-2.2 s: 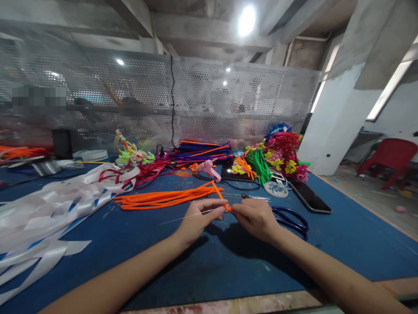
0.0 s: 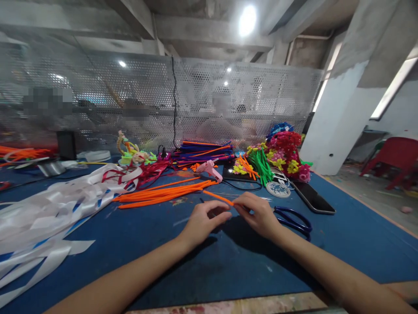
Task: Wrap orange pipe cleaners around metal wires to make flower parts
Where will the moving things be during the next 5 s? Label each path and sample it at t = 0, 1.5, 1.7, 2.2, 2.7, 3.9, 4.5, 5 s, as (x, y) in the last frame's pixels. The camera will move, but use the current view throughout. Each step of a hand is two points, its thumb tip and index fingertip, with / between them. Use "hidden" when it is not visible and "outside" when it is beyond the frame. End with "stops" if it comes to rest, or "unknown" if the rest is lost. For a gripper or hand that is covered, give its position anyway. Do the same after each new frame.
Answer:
orange pipe cleaner: (227, 201) (229, 215) (228, 210) (225, 218) (225, 211) (229, 217) (228, 210) (238, 208)
thin metal wire: (208, 210) (204, 223) (203, 215) (203, 214) (203, 214) (205, 217) (204, 214) (205, 212)
left hand: (231, 213)/(231, 211) (229, 217)/(230, 216) (231, 215)/(231, 207) (227, 207)/(232, 217) (227, 204)/(227, 209) (230, 219)/(230, 218) (231, 215)/(230, 209) (227, 213)/(233, 212)
right hand: (237, 206)/(232, 207) (234, 217)/(230, 219) (236, 214)/(231, 216) (237, 212)/(232, 215) (236, 212)/(232, 214) (230, 217)/(230, 223) (233, 215)/(231, 219) (232, 214)/(233, 221)

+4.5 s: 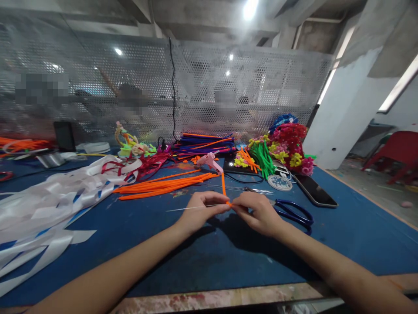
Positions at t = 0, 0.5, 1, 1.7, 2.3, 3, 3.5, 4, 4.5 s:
orange pipe cleaner: (228, 203) (238, 201) (226, 207) (228, 199) (225, 203) (228, 208) (236, 214) stops
thin metal wire: (204, 207) (205, 204) (205, 205) (206, 202) (206, 207) (202, 226) (204, 228) stops
left hand: (231, 208)/(230, 202) (227, 206)/(233, 205) (228, 210)/(228, 205) (227, 202)/(226, 196) (225, 199)/(226, 201) (224, 212)/(228, 213) (222, 218)/(226, 222) stops
right hand: (233, 208)/(231, 212) (232, 206)/(232, 213) (234, 207)/(231, 210) (238, 204)/(236, 206) (236, 206)/(234, 209) (233, 208)/(232, 209) (270, 176)/(287, 174) (270, 181)/(284, 172) (272, 182)/(277, 175)

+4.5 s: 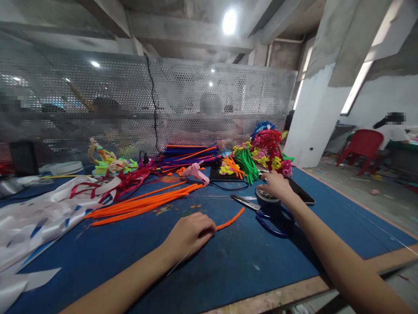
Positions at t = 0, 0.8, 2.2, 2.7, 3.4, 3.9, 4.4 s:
orange pipe cleaner: (225, 225) (225, 226) (222, 216) (206, 210) (213, 209) (212, 228) (211, 216)
thin metal wire: (194, 244) (195, 246) (189, 233) (190, 219) (192, 215) (188, 219) (185, 229)
left hand: (210, 232)/(214, 237) (212, 232)/(215, 236) (210, 221)/(213, 222) (207, 213)/(209, 213) (210, 214)/(211, 211) (214, 220)/(210, 221) (208, 218)/(209, 219)
right hand: (258, 188)/(262, 180) (258, 189)/(256, 189) (245, 202)/(241, 192) (211, 213)/(211, 215) (213, 218)/(214, 225) (216, 220)/(217, 224) (217, 217)/(217, 221)

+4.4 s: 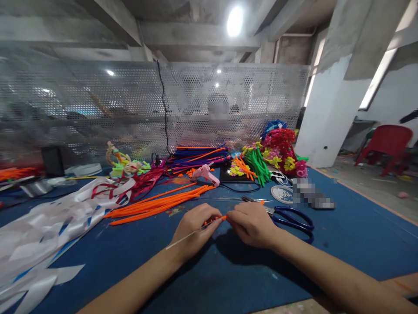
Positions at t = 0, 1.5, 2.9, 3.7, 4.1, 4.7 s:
thin metal wire: (198, 230) (198, 229) (202, 218) (203, 217) (200, 228) (202, 215)
left hand: (221, 220)/(221, 221) (225, 227)/(225, 223) (225, 216)/(223, 209) (227, 220)/(225, 215) (221, 220)/(225, 219) (225, 215)/(219, 208)

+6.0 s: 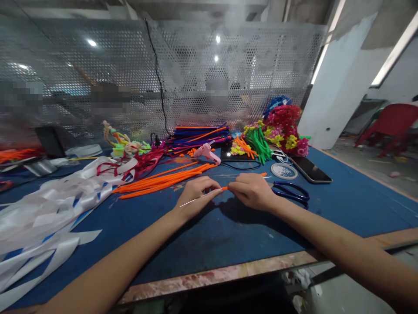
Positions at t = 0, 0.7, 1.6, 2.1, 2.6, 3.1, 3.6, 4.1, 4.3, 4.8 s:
thin metal wire: (203, 196) (203, 186) (205, 198) (201, 184) (202, 187) (206, 193) (205, 194) (202, 186) (202, 185) (204, 189)
left hand: (223, 191)/(222, 192) (224, 186)/(219, 182) (223, 191)/(225, 191) (222, 183)/(219, 179) (222, 182)/(223, 186) (219, 194)/(220, 193) (220, 190)/(221, 190) (222, 185)/(219, 176) (222, 183)/(218, 177) (225, 186)/(221, 179)

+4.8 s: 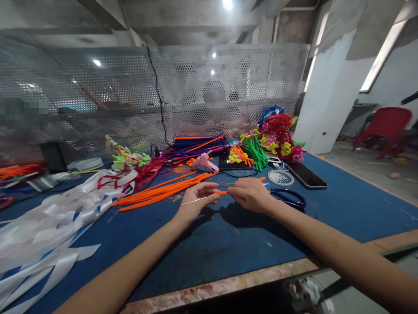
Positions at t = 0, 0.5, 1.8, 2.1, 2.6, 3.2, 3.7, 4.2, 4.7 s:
orange pipe cleaner: (223, 193) (224, 198) (226, 202) (225, 197) (226, 196) (225, 202) stops
left hand: (222, 196)/(219, 188) (223, 198)/(221, 199) (223, 199)/(219, 199) (222, 197)/(222, 198) (221, 195)/(223, 195) (223, 205)/(223, 203) (222, 199)/(223, 197) (220, 195)/(221, 196) (220, 203)/(223, 199)
right hand: (231, 192)/(231, 195) (225, 201)/(222, 202) (225, 202)/(227, 206) (229, 200)/(228, 204) (227, 197)/(229, 202) (231, 203)/(227, 208) (230, 200)/(228, 204) stops

